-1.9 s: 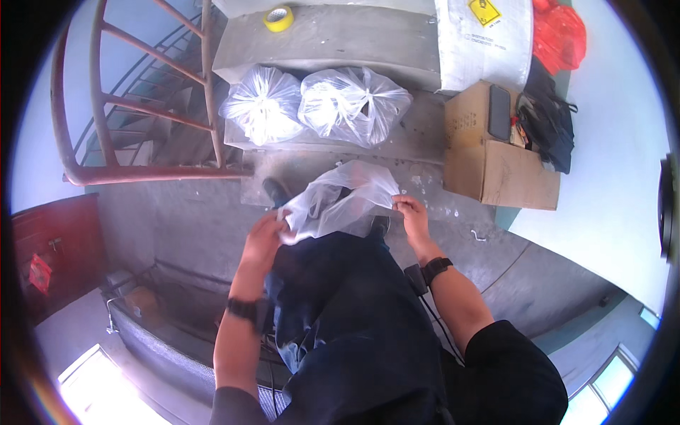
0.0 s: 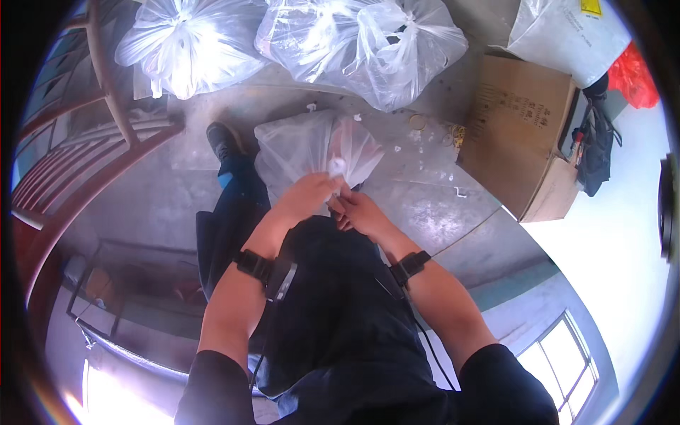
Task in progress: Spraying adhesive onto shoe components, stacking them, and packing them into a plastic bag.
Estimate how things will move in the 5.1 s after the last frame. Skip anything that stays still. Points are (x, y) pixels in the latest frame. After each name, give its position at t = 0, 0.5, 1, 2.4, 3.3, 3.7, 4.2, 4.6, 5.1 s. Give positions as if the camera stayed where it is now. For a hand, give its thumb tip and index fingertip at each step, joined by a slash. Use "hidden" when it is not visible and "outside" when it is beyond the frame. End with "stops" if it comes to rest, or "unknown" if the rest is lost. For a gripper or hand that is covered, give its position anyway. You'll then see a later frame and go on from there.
small translucent plastic bag: (313, 154) (293, 145) (310, 144) (294, 145) (290, 141) (294, 143) (307, 140) (295, 138) (291, 140)
large clear filled plastic bag: (363, 45) (363, 45) (363, 45) (363, 45) (363, 45) (363, 45) (363, 45) (349, 50) (389, 124)
left hand: (338, 183)/(343, 194) (331, 196)/(332, 191) (300, 199)/(299, 198) (329, 164)/(330, 164) (313, 167)/(308, 165) (321, 195)/(312, 198) (311, 176)/(309, 172) (306, 168)/(313, 160) (286, 149)/(292, 141)
right hand: (344, 199)/(343, 204) (325, 154)/(329, 158) (369, 107)/(371, 117) (335, 161)/(342, 159) (322, 158)/(317, 155) (323, 157)/(318, 155) (411, 42)/(418, 21) (411, 63)/(413, 52) (447, 158)/(445, 166)

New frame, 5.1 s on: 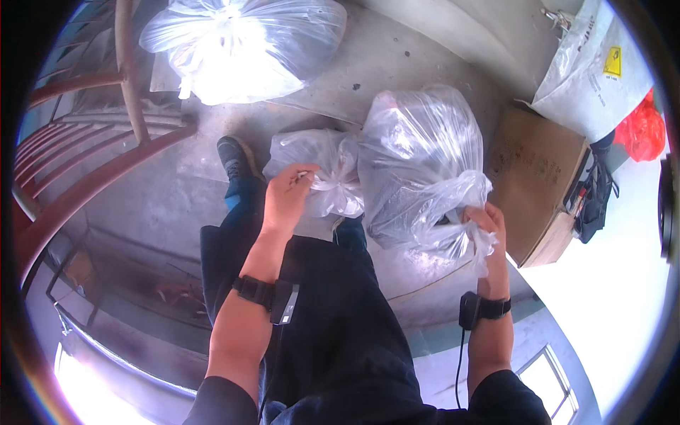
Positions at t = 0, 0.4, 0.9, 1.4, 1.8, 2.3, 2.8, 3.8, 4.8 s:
small translucent plastic bag: (319, 168) (325, 183) hidden hidden hidden hidden hidden hidden hidden
large clear filled plastic bag: (422, 170) (430, 205) (317, 155) (307, 152) (310, 153) (311, 154) (308, 154) (310, 159) (401, 81)
left hand: (313, 177)/(320, 170) (339, 253)/(346, 253) (313, 245)/(316, 237) (296, 208)/(299, 204) (293, 198)/(294, 189) (290, 201)/(290, 189) (288, 197)/(291, 191) (287, 198)/(293, 197) (431, 145)/(447, 151)
right hand: (470, 208)/(466, 215) (459, 245)/(453, 248) (314, 208)/(322, 205) (297, 194)/(300, 197) (307, 187)/(301, 183) (307, 192)/(300, 183) (303, 194)/(300, 188) (304, 199)/(303, 200) (515, 97)/(497, 97)

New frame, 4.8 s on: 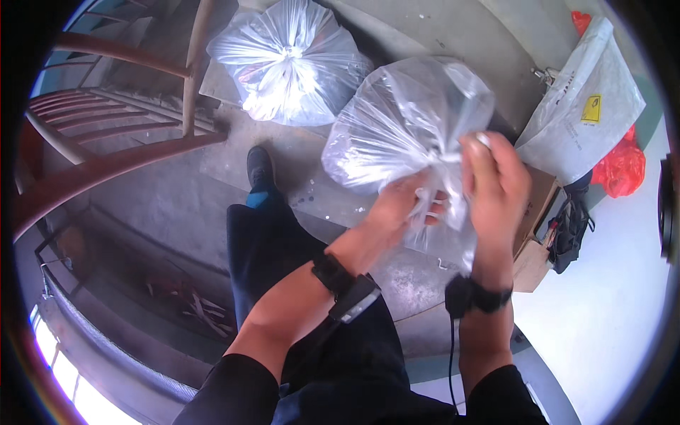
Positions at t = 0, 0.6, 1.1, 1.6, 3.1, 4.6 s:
small translucent plastic bag: hidden hidden hidden (445, 186) (475, 193) (467, 215)
large clear filled plastic bag: (409, 127) (403, 109) (406, 115) (426, 108) (423, 130) (456, 135)
round whitish filled plastic bag: (289, 64) (289, 64) (289, 64) (299, 52) (291, 88) (352, 89)
left hand: (425, 175)/(436, 181) (409, 148)/(410, 147) (284, 75)/(249, 50) (370, 110)/(356, 110) (228, 57)/(234, 58) (423, 148)/(422, 141)
right hand: (476, 143)/(466, 143) (422, 123)/(416, 96) (418, 131)/(411, 143) (403, 130)/(405, 112) (462, 122)/(440, 119) (445, 153)/(447, 146)

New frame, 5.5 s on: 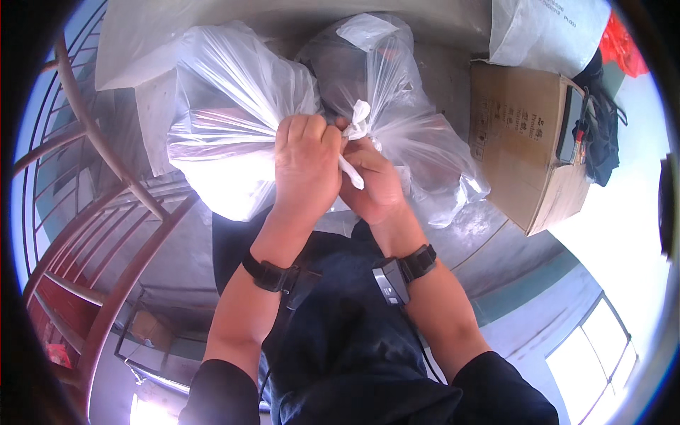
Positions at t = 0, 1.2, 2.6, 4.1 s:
large clear filled plastic bag: (361, 85) (364, 93) (367, 101) (366, 94)
left hand: (340, 142)/(333, 141) (358, 186)/(347, 183) (355, 137)/(352, 137) (342, 138)/(336, 131)
right hand: (344, 153)/(335, 127) (358, 98)/(356, 126) (382, 125)/(364, 128) (357, 145)/(361, 148)

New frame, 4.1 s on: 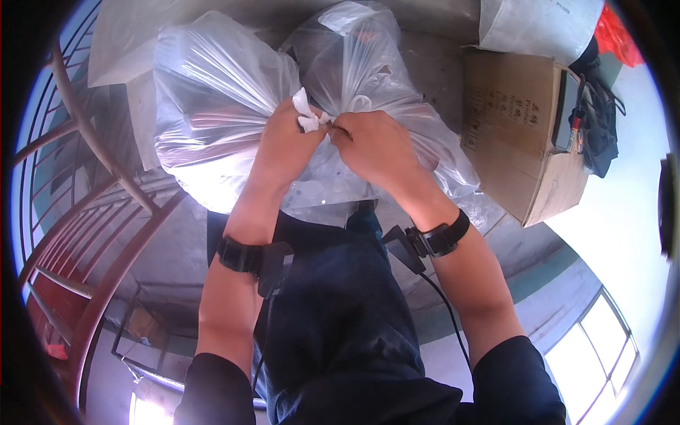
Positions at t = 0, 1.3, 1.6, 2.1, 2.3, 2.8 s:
small translucent plastic bag: (438, 154) (411, 179) (415, 172) stops
left hand: (325, 125)/(319, 118) (306, 123)/(313, 107) (310, 124)/(310, 117) (307, 128)/(305, 122) (315, 127)/(310, 119) (312, 133)/(314, 123)
right hand: (339, 132)/(344, 135) (331, 108)/(323, 100) (332, 106)/(319, 99) (331, 105)/(318, 99) (334, 102)/(326, 95) (329, 105)/(320, 99)

